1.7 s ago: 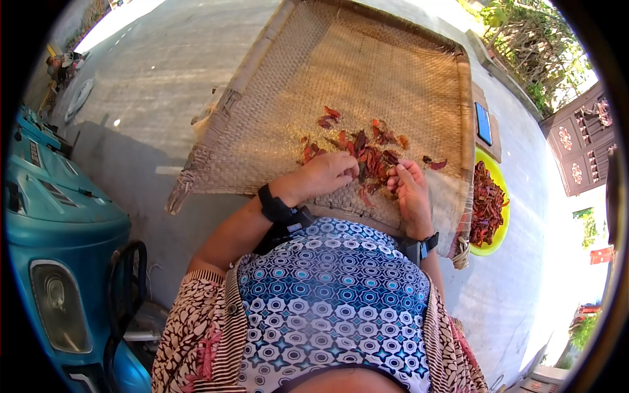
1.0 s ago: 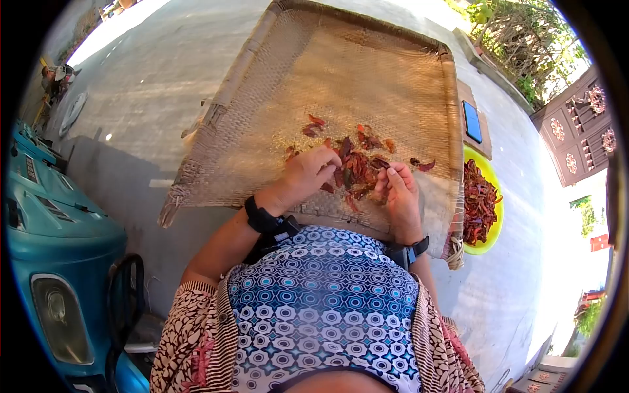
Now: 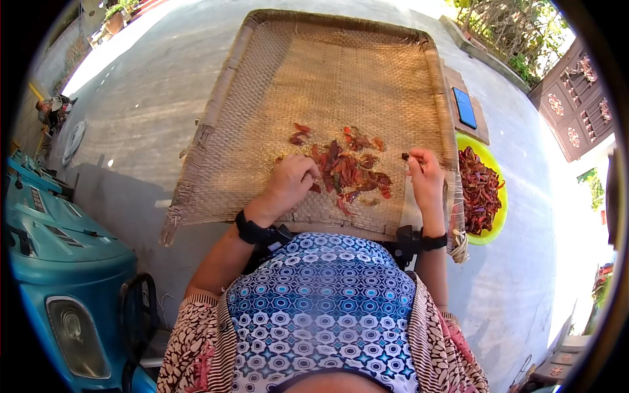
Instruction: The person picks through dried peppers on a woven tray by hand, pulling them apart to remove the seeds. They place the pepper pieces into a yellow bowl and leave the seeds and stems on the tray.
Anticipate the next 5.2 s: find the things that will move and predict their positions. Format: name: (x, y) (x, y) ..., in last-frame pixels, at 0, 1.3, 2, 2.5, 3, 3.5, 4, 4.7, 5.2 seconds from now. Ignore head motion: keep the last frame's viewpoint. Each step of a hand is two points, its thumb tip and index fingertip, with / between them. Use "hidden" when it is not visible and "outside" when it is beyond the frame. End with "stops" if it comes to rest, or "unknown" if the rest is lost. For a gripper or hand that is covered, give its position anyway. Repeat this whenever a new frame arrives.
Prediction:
slender brown dried pepper: hidden hidden hidden (323, 161) (331, 185) (446, 145) hidden hidden hidden
left hand: (309, 175)/(313, 174) (324, 182)/(324, 176) (292, 164)/(294, 152) (314, 168)/(313, 162) (329, 191)/(329, 183) (324, 192)/(327, 165) (325, 194)/(327, 168) (325, 195)/(328, 175) (324, 193)/(327, 176)
right hand: (412, 160)/(412, 153) (351, 184)/(351, 178) (446, 161)/(441, 154) (353, 174)/(349, 169) (343, 189)/(340, 188) (450, 154)/(444, 150) (444, 160)/(438, 155) (368, 168)/(362, 167) unknown

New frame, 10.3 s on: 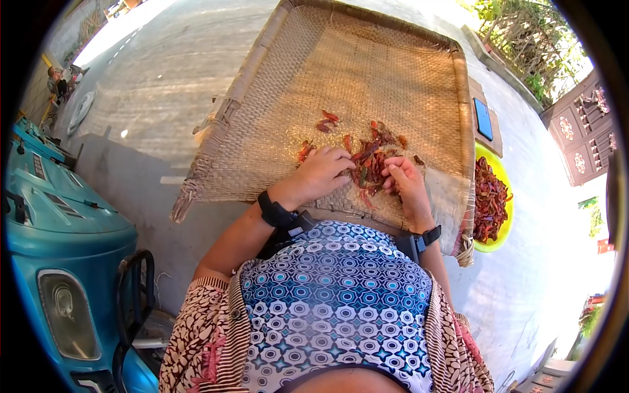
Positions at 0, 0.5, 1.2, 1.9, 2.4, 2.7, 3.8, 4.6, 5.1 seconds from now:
thin light red pepper: (366, 198) (366, 198) (366, 198) (366, 198) (362, 196) (377, 176) (349, 171) (476, 142) hidden
left hand: (346, 180)/(353, 168) (345, 180)/(352, 168) (345, 179)/(346, 175) (313, 132)/(319, 124) (320, 147)/(321, 142) (330, 159)/(327, 155) (355, 155)/(351, 154) (367, 143)/(363, 133) (371, 149)/(366, 143)

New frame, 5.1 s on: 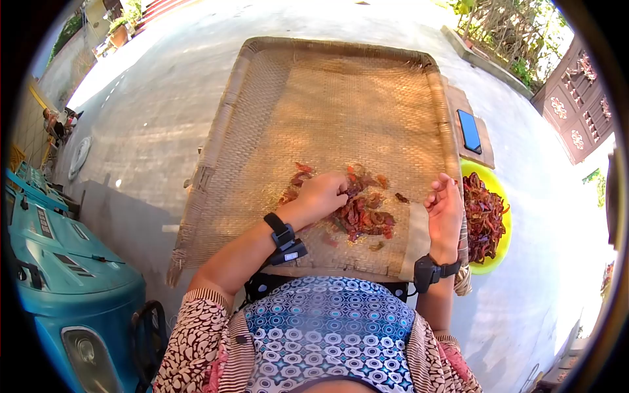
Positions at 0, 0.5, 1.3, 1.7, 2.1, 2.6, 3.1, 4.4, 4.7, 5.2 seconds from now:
narrow reddish brown pepper: hidden hidden hidden (404, 172) (469, 173) hidden hidden hidden hidden hidden
left hand: (347, 197)/(341, 191) (378, 194)/(376, 195) (359, 186)/(363, 177) (342, 177)/(345, 165) (310, 172)/(308, 167) (363, 196)/(360, 198) (362, 200)/(365, 183) (359, 180)/(363, 181) (357, 176)/(362, 176) (364, 189)/(368, 187)
right hand: (453, 181)/(441, 176) (414, 186)/(407, 184) (409, 180)/(405, 178) (420, 177)/(410, 181) (475, 188)/(466, 176) (367, 191)/(366, 190) (489, 192)/(481, 183) (378, 187)/(375, 185) (383, 184)/(380, 181) (383, 184)/(380, 181)

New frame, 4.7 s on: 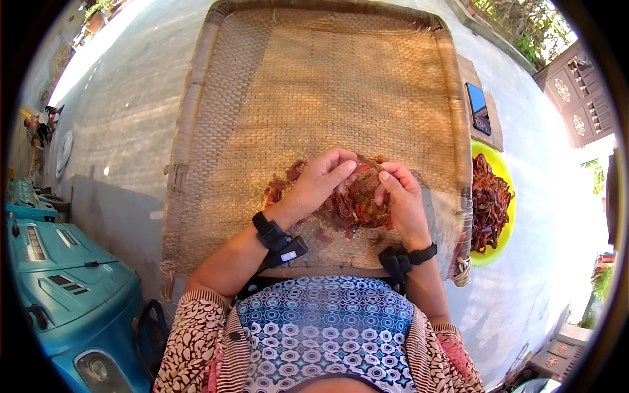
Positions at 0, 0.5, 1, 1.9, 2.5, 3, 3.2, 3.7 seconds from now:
shriveled orange-brown pepper: (369, 163) (374, 162) (388, 158) hidden hidden hidden hidden hidden
left hand: (354, 164)/(360, 161) (362, 181)/(367, 177) (352, 165)/(356, 160) (342, 197)/(341, 189) (348, 175)/(350, 168) (356, 185)/(358, 178) (356, 184)/(357, 179) (355, 177)/(359, 174)
right hand: (385, 173)/(381, 168) (384, 172)/(381, 167) (402, 170)/(398, 164) (379, 183)/(379, 171) (368, 187)/(370, 175) (370, 183)/(372, 179) (368, 186)/(369, 179) (369, 189)/(374, 169)

